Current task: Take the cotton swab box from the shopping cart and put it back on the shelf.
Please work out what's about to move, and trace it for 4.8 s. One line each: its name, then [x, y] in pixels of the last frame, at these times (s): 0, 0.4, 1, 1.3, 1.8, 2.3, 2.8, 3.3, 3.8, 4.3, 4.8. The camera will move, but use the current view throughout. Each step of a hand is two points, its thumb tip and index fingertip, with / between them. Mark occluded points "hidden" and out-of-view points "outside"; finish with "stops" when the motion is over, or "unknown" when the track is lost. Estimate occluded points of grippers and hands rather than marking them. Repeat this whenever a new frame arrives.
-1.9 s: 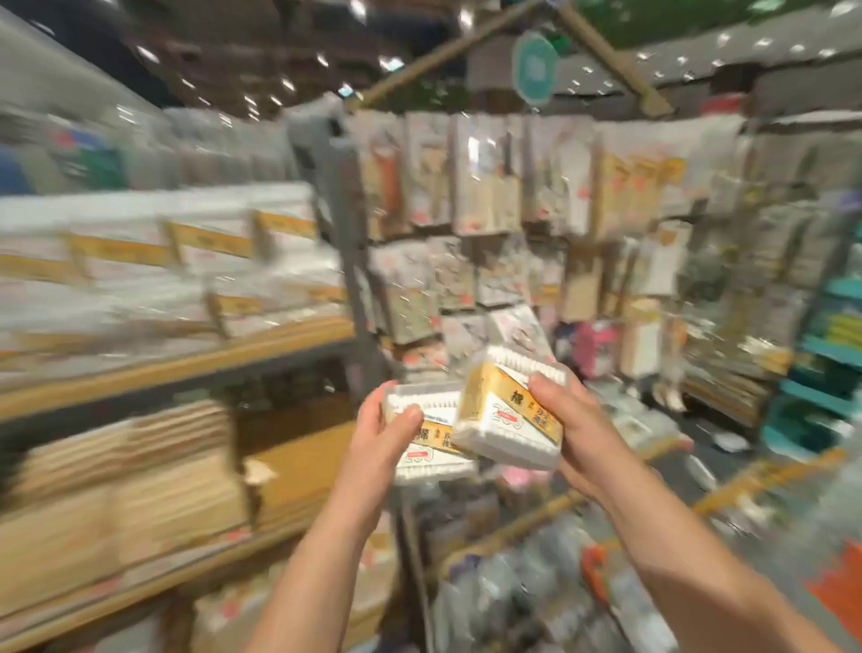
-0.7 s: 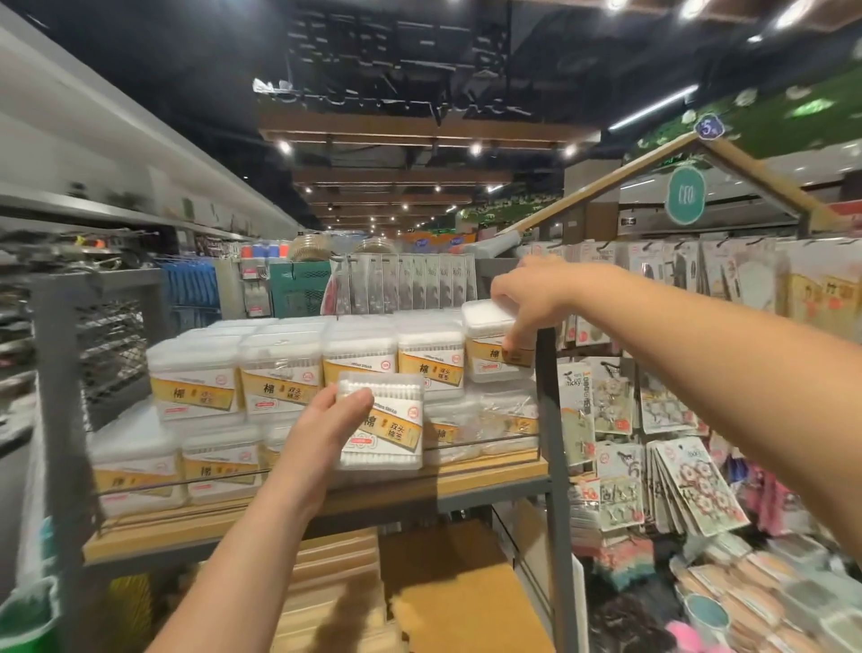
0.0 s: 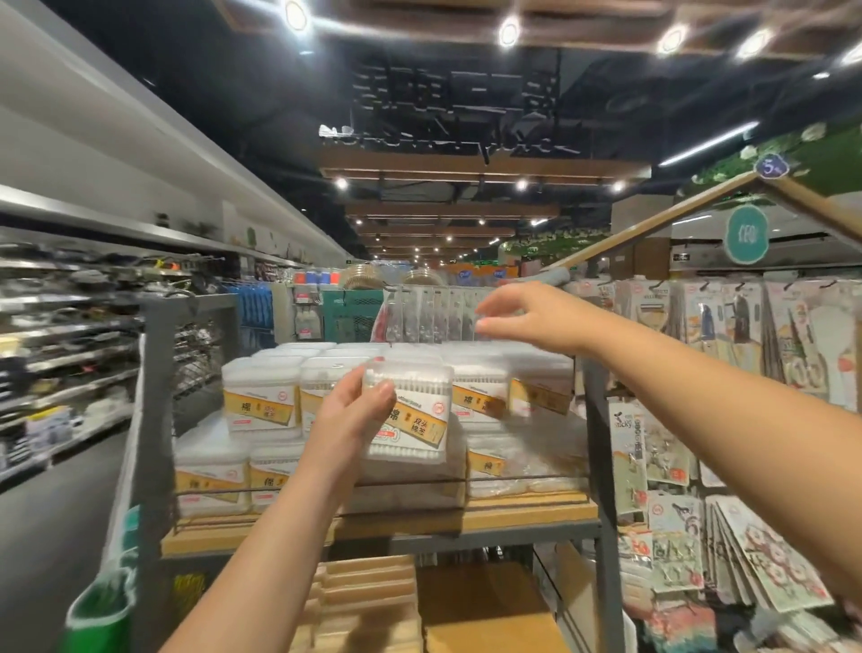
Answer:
cotton swab box with yellow label: [408, 413] [361, 325] [289, 318] [278, 316] stops
left hand: [399, 385]/[403, 376] [289, 337]/[275, 314] [280, 361]/[244, 343] [278, 360]/[249, 342] [357, 360]/[322, 328] outside outside outside outside outside outside
right hand: [470, 325]/[469, 308] [371, 306]/[369, 287] [293, 299]/[301, 284] [285, 312]/[302, 284] [430, 325]/[455, 290] outside unknown

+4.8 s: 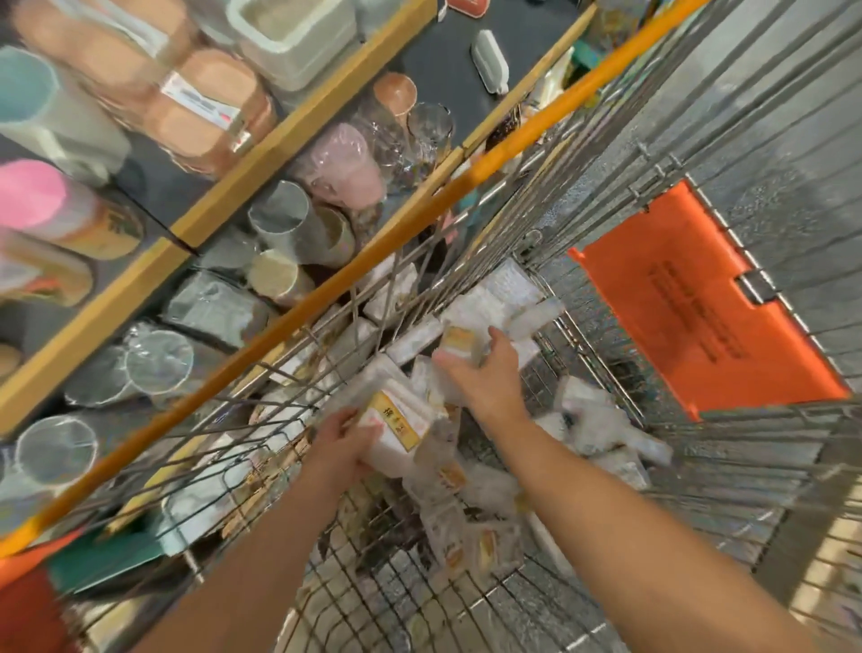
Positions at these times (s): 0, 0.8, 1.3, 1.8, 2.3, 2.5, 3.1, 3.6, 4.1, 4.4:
cotton swab box with yellow label: [393, 424] [403, 438] [425, 433] outside hidden hidden hidden hidden hidden hidden
cotton swab box with yellow label: [461, 350] [495, 398] [519, 447] outside hidden hidden hidden hidden hidden hidden
left hand: [378, 427]/[360, 409] [390, 457]/[381, 406] [411, 459]/[391, 399] outside/[284, 589] unknown
right hand: [433, 347]/[483, 326] [515, 395]/[505, 379] [531, 425]/[508, 393] outside/[628, 609] unknown

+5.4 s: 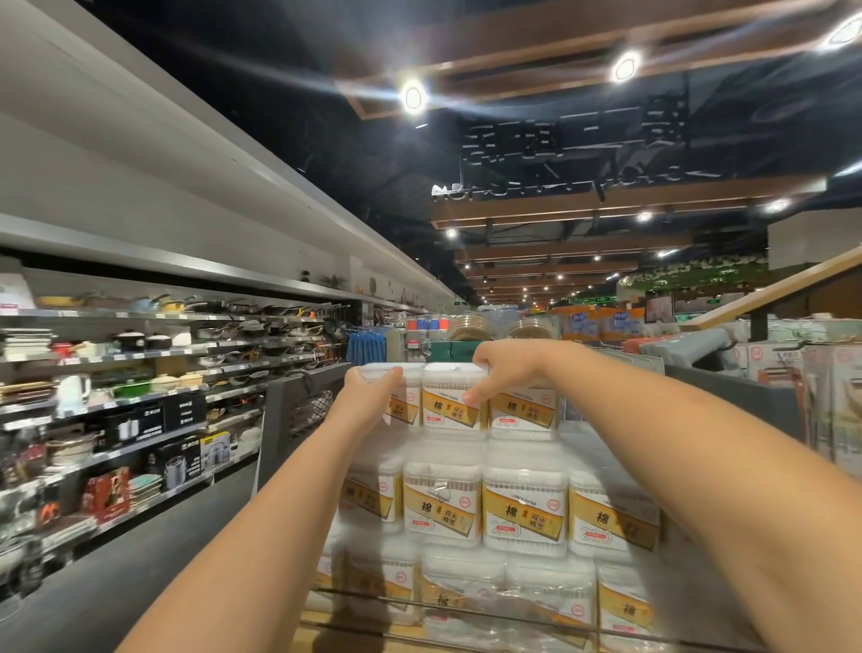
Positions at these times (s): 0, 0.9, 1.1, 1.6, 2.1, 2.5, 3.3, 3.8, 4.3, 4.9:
left hand: [395, 366]/[360, 369] outside unknown
right hand: [460, 397]/[472, 365] outside unknown

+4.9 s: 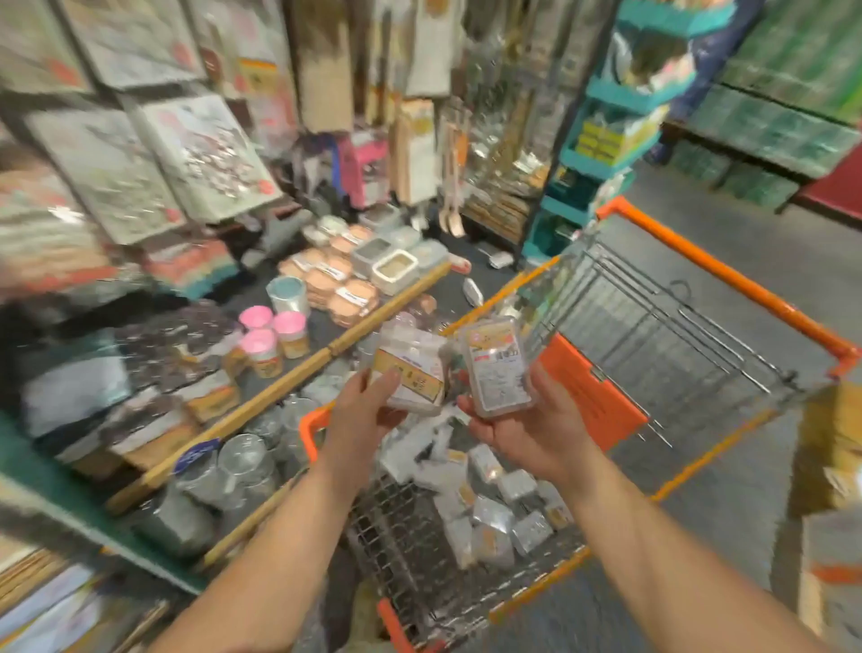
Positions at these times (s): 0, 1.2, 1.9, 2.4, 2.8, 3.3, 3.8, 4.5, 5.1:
small clear flat box with label: [494, 366] hidden hidden hidden hidden hidden hidden outside outside

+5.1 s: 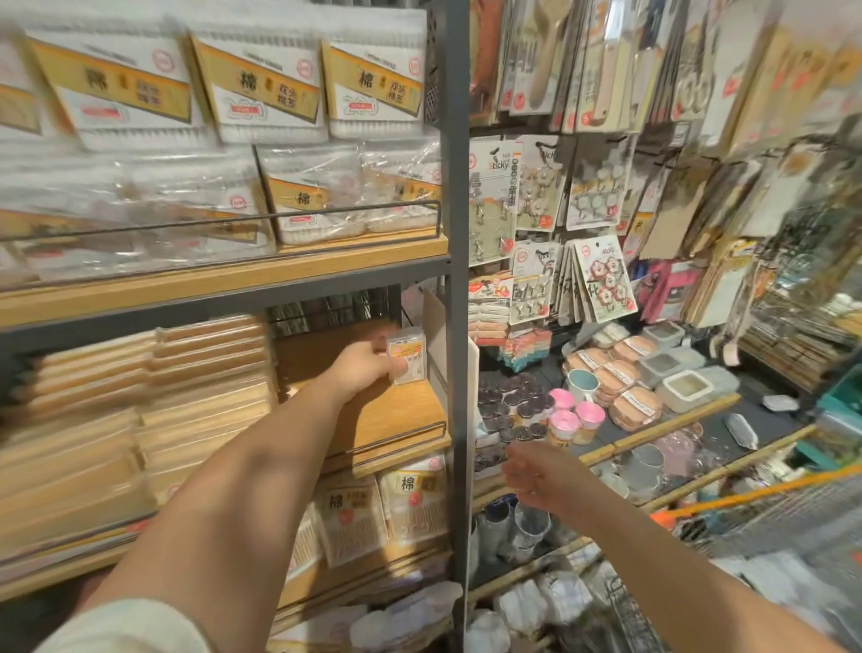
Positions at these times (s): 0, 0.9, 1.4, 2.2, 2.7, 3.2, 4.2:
small clear flat box with label: hidden hidden hidden outside outside outside [739, 629]
left hand: [405, 369]/[396, 356] [508, 487]/[501, 463] outside [777, 640]/[771, 647] outside outside [738, 625]/[715, 617]
right hand: [504, 443]/[503, 453] [570, 549]/[579, 563] outside outside outside outside outside/[816, 647]

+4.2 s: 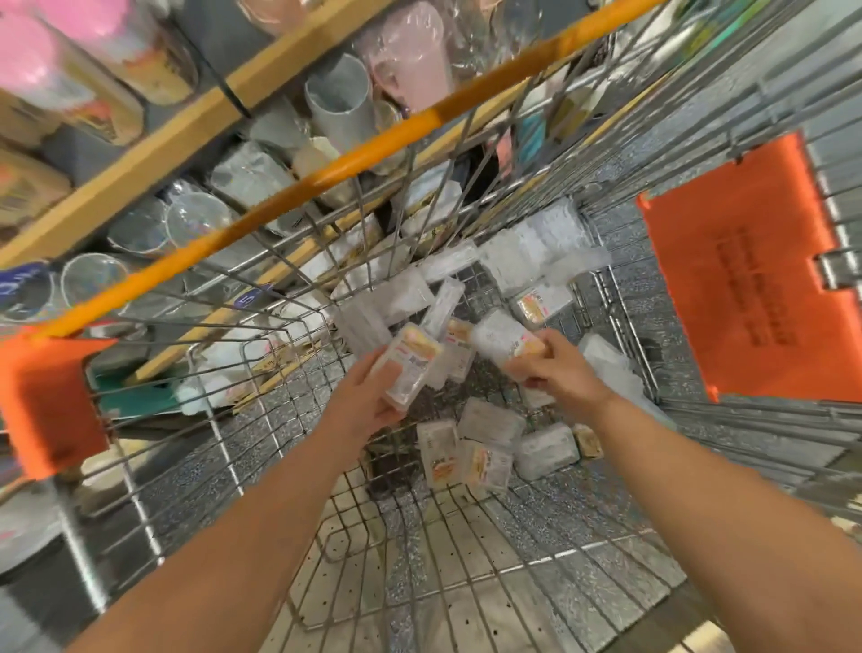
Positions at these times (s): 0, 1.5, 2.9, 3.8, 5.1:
small clear flat box with label: [408, 364] [385, 383] hidden hidden hidden
left hand: [399, 366]/[391, 348] [384, 382]/[363, 369] unknown
right hand: [503, 364]/[519, 345] [457, 338]/[478, 336] unknown

